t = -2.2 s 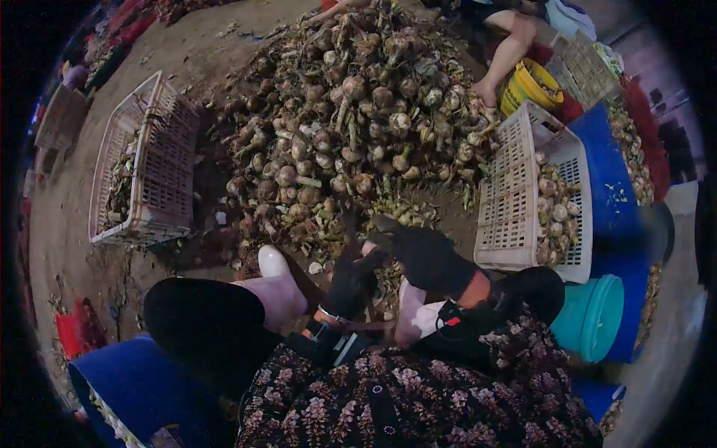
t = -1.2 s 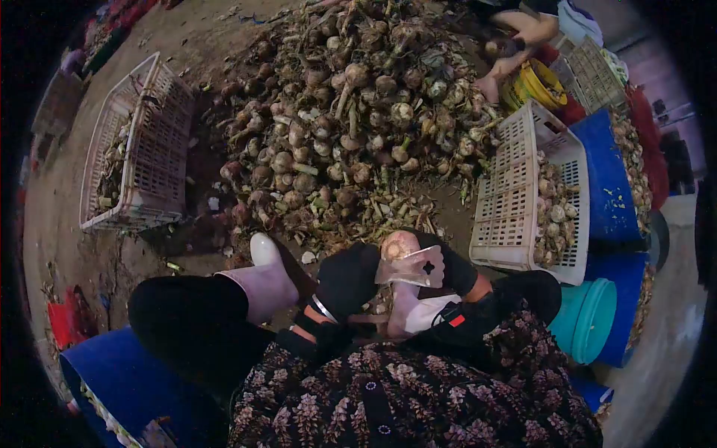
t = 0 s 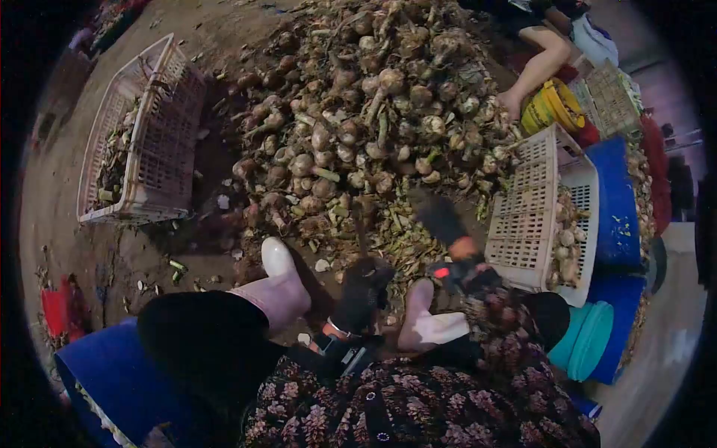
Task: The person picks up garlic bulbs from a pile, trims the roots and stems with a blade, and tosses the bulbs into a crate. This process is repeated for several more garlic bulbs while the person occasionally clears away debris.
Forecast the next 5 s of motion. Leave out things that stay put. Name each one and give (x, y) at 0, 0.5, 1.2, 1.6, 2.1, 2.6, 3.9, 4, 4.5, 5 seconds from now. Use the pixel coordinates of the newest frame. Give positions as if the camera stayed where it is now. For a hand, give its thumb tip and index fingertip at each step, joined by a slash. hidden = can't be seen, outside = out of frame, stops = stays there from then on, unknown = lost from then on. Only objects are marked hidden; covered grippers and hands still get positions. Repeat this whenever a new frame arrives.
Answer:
metal trimming blade: (361, 227) (327, 219) (449, 284) (454, 303) (418, 295) (389, 234) (385, 230) (368, 212) (391, 247) (412, 280)
garlic bulb: hidden (374, 210) (435, 265) (446, 285) (450, 301) (457, 271) (492, 210) (470, 224) (421, 277) (444, 273)
left hand: (391, 271)/(386, 275) (370, 256)/(364, 253) (405, 301)/(406, 287) (410, 310)/(411, 294) (381, 293)/(383, 268) (411, 275)/(404, 278) (413, 267)/(410, 277) (400, 256)/(401, 267) (415, 278)/(417, 267) (423, 299)/(417, 289)
right hand: (413, 213)/(408, 193) (371, 223)/(377, 201) (436, 287)/(426, 267) (457, 310)/(440, 294) (442, 325)/(430, 304) (444, 302)/(445, 248) (489, 215)/(489, 196) (463, 235)/(465, 213) (416, 289)/(411, 269) (441, 268)/(446, 254)

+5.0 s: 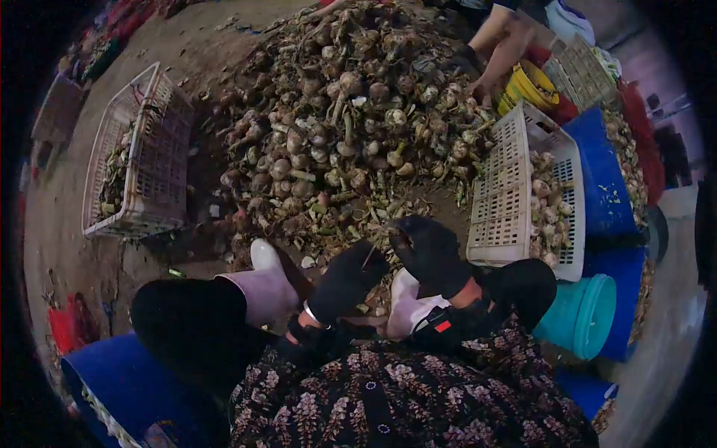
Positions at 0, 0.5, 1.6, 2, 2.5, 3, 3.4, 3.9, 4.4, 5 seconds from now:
metal trimming blade: (371, 252) hidden (299, 209) (346, 221) (348, 209) (327, 208) (351, 209) (401, 250) (404, 270) (363, 242)
garlic bulb: (401, 243) (449, 205) hidden hidden hidden hidden hidden hidden hidden hidden
garlic bulb: (357, 179) (357, 179) (345, 173) (358, 215) (422, 214) (356, 238) (373, 237) (385, 236) (394, 247) (550, 183)
left hand: (383, 270)/(377, 261) (376, 280)/(379, 274) (330, 228)/(328, 232) (351, 237)/(343, 233) (366, 259)/(363, 239) (355, 236)/(365, 240) (366, 245)/(373, 258) (363, 268)/(362, 258) (369, 268)/(370, 256) (372, 262)/(369, 255)
right hand: (397, 238)/(401, 225) (438, 203)/(439, 189) (351, 191)/(348, 178) (360, 222)/(358, 214) (422, 200)/(424, 188) (393, 229)/(380, 199) (378, 257)/(371, 219) (392, 262)/(384, 248) (404, 283)/(388, 246) (547, 192)/(561, 171)

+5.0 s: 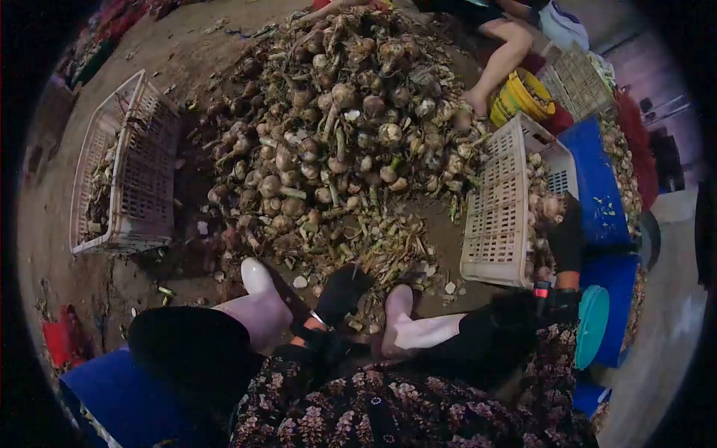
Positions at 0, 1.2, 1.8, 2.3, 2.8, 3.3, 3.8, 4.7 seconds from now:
metal trimming blade: (357, 267) hidden (367, 277) (345, 236) (353, 237) (390, 269) (416, 290) hidden
garlic bulb: hidden (392, 234) (391, 275) (428, 280) (380, 274) (402, 261) (398, 272) (568, 217)
left hand: (367, 287)/(364, 279) (367, 267)/(359, 267) (372, 290)/(364, 281) (368, 281)/(370, 271) (378, 275)/(382, 282) (377, 291)/(368, 274) (374, 298)/(376, 290) (360, 270)/(354, 268)
right hand: (546, 215)/(562, 193) (388, 226)/(388, 218) (385, 288)/(386, 260) (425, 265)/(424, 244) (427, 254)/(429, 220) (399, 286)/(391, 256) (401, 299)/(391, 279) (520, 227)/(527, 211)

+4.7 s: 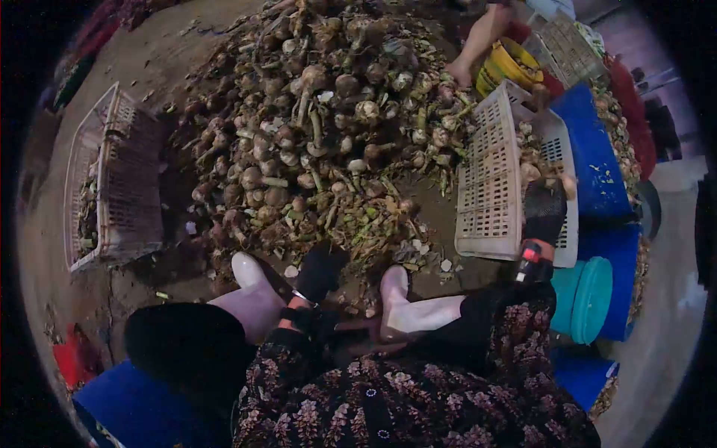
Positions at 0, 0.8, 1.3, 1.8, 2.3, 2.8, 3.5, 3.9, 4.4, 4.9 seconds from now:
metal trimming blade: hidden hidden (351, 243) (336, 241) (315, 237) (356, 261) (408, 290) (374, 270) (339, 249) (312, 233)
garlic bulb: (408, 207) (379, 200) (366, 246) (390, 237) (354, 287) (381, 291) (390, 274) (422, 335) (565, 190) hidden
left hand: (344, 255)/(339, 254) (354, 264)/(348, 258) (352, 261)/(345, 254) (336, 275)/(340, 261) (353, 281)/(363, 277) (358, 316)/(353, 298) (361, 309)/(362, 296) (321, 256)/(316, 244) (346, 263)/(340, 257) (330, 259)/(325, 250)
right hand: (511, 199)/(518, 181) (380, 212)/(383, 202) (362, 250)/(360, 235) (380, 249)/(385, 214) (388, 257)/(388, 221) (383, 312)/(374, 266) (392, 300)/(383, 278) (405, 341)/(412, 300) (535, 184)/(543, 158) (367, 181)/(383, 180)

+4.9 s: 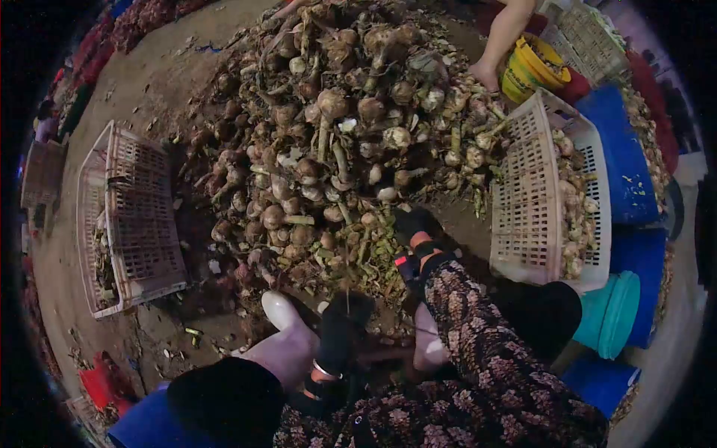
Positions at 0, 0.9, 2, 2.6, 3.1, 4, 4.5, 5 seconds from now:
metal trimming blade: (347, 286) (429, 344) (380, 310) (394, 336) hidden hidden hidden hidden
garlic bulb: (402, 211) (420, 309) (415, 340) (420, 317) (516, 275) hidden hidden hidden
left hand: (368, 313)/(363, 303) (401, 369)/(390, 359) (418, 361)/(417, 356) (417, 356)/(409, 331) (370, 325)/(371, 313) (378, 307)/(369, 300) (389, 316)/(375, 306) (367, 304)/(370, 308)
right hand: (399, 213)/(416, 208) (425, 336)/(412, 322) (418, 339)/(406, 311) (412, 314)/(410, 300) (523, 266)/(512, 256) (411, 201)/(417, 184) (396, 203)/(394, 198) (394, 192)/(408, 172)

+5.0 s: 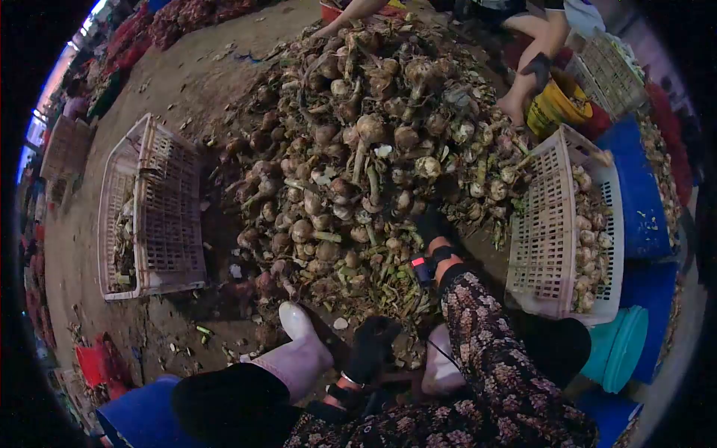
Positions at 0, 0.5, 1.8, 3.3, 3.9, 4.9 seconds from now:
metal trimming blade: hidden (420, 312) (387, 302) hidden hidden (449, 353)
garlic bulb: hidden (420, 288) (441, 340) (589, 224) hidden hidden
garlic bulb: hidden hidden hidden hidden (411, 216) (436, 328)
left hand: (389, 321)/(390, 325) (408, 342)/(396, 327) (410, 351)/(413, 353) (398, 335)/(393, 324) (390, 318)/(384, 316) (409, 377)/(408, 361)
right hand: (420, 219)/(434, 201) (426, 302)/(421, 276) (439, 349)/(437, 316) (534, 230)/(540, 214) (408, 233)/(414, 220) (436, 353)/(421, 331)

